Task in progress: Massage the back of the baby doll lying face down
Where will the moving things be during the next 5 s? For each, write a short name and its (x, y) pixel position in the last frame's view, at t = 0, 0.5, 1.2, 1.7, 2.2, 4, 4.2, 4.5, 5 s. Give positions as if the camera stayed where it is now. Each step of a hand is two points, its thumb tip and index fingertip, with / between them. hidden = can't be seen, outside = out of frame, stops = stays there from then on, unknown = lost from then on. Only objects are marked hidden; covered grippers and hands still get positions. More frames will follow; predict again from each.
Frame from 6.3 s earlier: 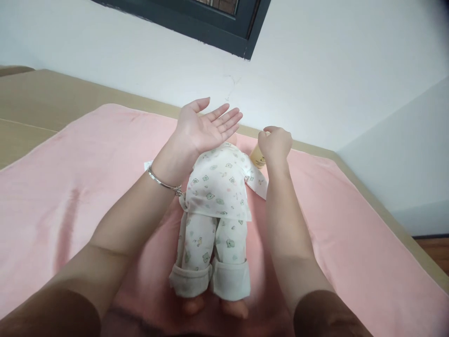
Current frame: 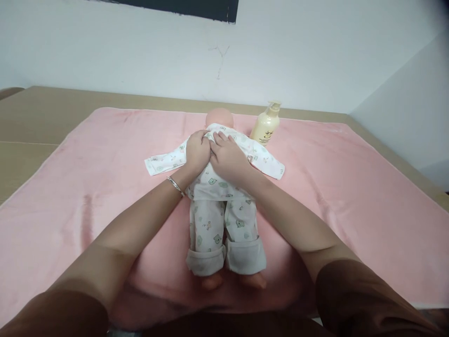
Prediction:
left hand: (205, 139)/(212, 134) (214, 141)/(216, 134) (217, 142)/(220, 143) (218, 144)/(217, 138) (215, 140)/(212, 144) (215, 135)/(210, 147) (211, 134)/(208, 146) (221, 142)/(210, 152) (216, 134)/(210, 150)
right hand: (213, 153)/(209, 139) (219, 139)/(223, 134) (227, 146)/(225, 148) (224, 137)/(226, 138) (222, 139)/(225, 143) (223, 143)/(227, 154) (222, 142)/(225, 149) (223, 138)/(227, 139) (223, 143)/(227, 155)

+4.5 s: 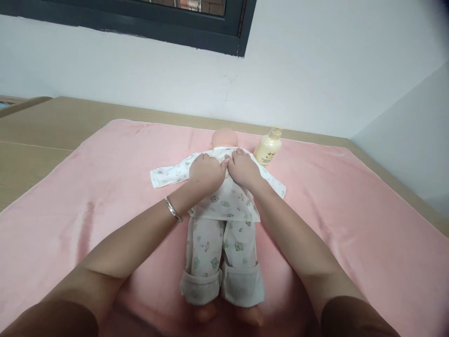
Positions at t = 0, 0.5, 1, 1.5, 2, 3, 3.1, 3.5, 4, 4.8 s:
left hand: (226, 160)/(214, 168) (222, 153)/(214, 166) (223, 156)/(216, 165) (218, 157)/(214, 150) (221, 161)/(215, 153) (223, 163)/(218, 152) (220, 159)/(216, 150) (221, 163)/(214, 154) (215, 154)/(216, 154) (214, 156)/(216, 154)
right hand: (228, 156)/(232, 156) (227, 161)/(231, 172) (227, 162)/(231, 163) (223, 157)/(231, 150) (225, 155)/(229, 153) (228, 157)/(231, 151) (225, 161)/(231, 152) (226, 157)/(230, 151) (224, 164)/(229, 156) unknown

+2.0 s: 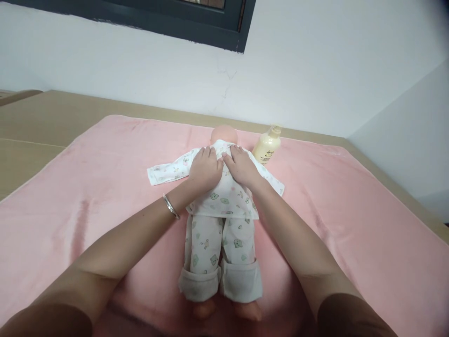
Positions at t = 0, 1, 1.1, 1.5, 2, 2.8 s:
left hand: (220, 159)/(213, 150) (222, 161)/(217, 149) (219, 157)/(215, 148) (220, 161)/(213, 151) (214, 151)/(214, 152) (212, 153)/(215, 151)
right hand: (224, 152)/(227, 151) (227, 155)/(229, 149) (224, 158)/(229, 150) (225, 155)/(229, 148) (223, 161)/(228, 153) unknown

